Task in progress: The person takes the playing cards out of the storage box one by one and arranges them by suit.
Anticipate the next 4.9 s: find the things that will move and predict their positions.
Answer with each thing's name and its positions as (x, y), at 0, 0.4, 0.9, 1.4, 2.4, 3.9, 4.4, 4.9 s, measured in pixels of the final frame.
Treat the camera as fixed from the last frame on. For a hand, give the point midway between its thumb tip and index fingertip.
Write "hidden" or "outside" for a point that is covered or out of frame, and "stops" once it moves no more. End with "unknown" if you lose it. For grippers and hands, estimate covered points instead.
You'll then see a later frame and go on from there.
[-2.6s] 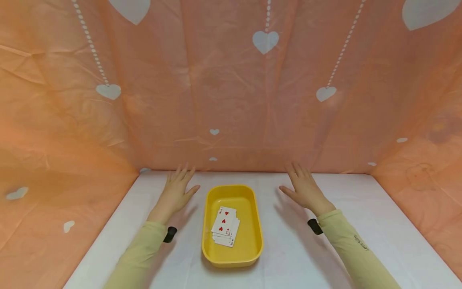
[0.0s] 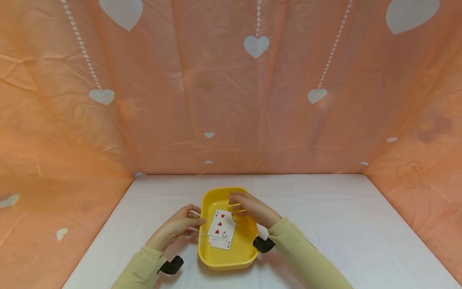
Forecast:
three of hearts card: (220, 223) (220, 223) (220, 223) (221, 235) (223, 228) (263, 190) (268, 201) (266, 201)
right hand: (226, 198) (226, 201) (227, 203) (221, 213) (226, 219) (265, 182) (271, 194) (270, 194)

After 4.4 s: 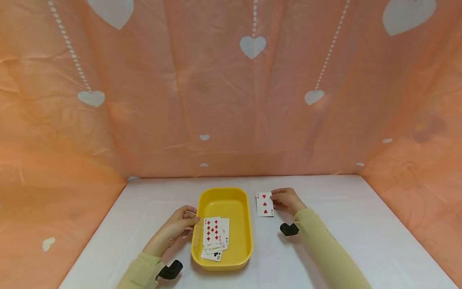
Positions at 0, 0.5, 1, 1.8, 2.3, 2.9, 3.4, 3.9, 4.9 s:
nine of diamonds card: (212, 230) (212, 230) (212, 230) (212, 230) (212, 230) (212, 230) (212, 230) (209, 238) (217, 247)
right hand: (267, 196) (267, 196) (271, 196) (256, 181) (231, 187) (217, 201) (215, 208) (211, 215) (212, 233)

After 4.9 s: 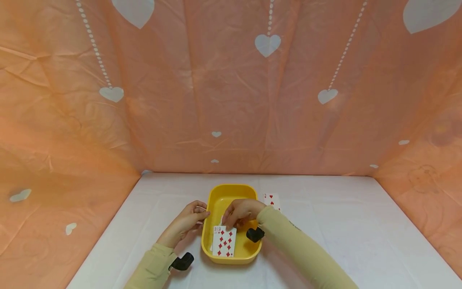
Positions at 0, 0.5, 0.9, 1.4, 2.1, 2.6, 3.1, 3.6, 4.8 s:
nine of diamonds card: (226, 242) (226, 230) (227, 223) (234, 209) (272, 193) (285, 194) (292, 200) (288, 200) (288, 202)
right hand: (222, 228) (225, 217) (227, 211) (231, 199) (272, 181) (290, 187) (296, 189) (294, 192) (293, 192)

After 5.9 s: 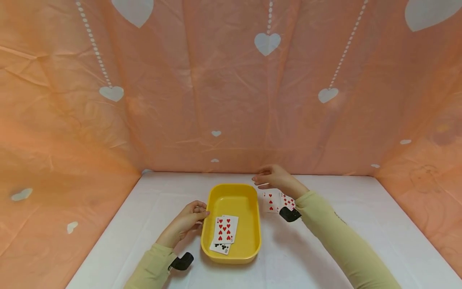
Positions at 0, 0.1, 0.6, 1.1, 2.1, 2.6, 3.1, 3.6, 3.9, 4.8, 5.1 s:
nine of hearts card: (224, 230) (224, 230) (224, 230) (224, 230) (220, 241) (220, 240) (221, 236) (228, 217) (243, 211) (281, 226) (278, 230)
right hand: (251, 177) (244, 181) (227, 205) (229, 209) (219, 225) (221, 227) (223, 222) (231, 205) (246, 200) (283, 215) (279, 217)

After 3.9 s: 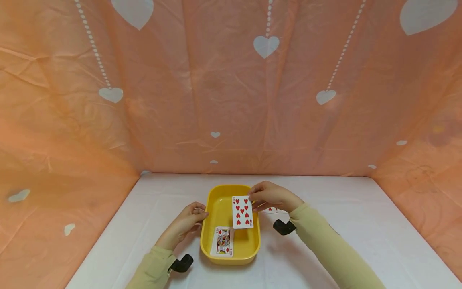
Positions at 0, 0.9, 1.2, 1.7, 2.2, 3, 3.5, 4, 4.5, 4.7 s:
nine of hearts card: (243, 212) (280, 226) (277, 230) (274, 228) stops
right hand: (245, 200) (282, 215) (278, 218) (276, 217) (277, 217) (277, 205) (244, 193) (217, 202) (217, 217) (219, 221)

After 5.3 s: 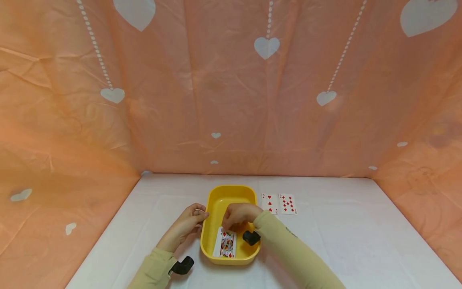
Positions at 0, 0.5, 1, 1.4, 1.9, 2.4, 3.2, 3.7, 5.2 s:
diamond face card: (227, 243) (226, 227) (227, 221) (222, 225) (224, 220) (230, 210) (274, 206) (295, 226) (295, 229)
right hand: (222, 232) (222, 216) (223, 210) (222, 214) (221, 208) (228, 198) (276, 194) (294, 213) (298, 218)

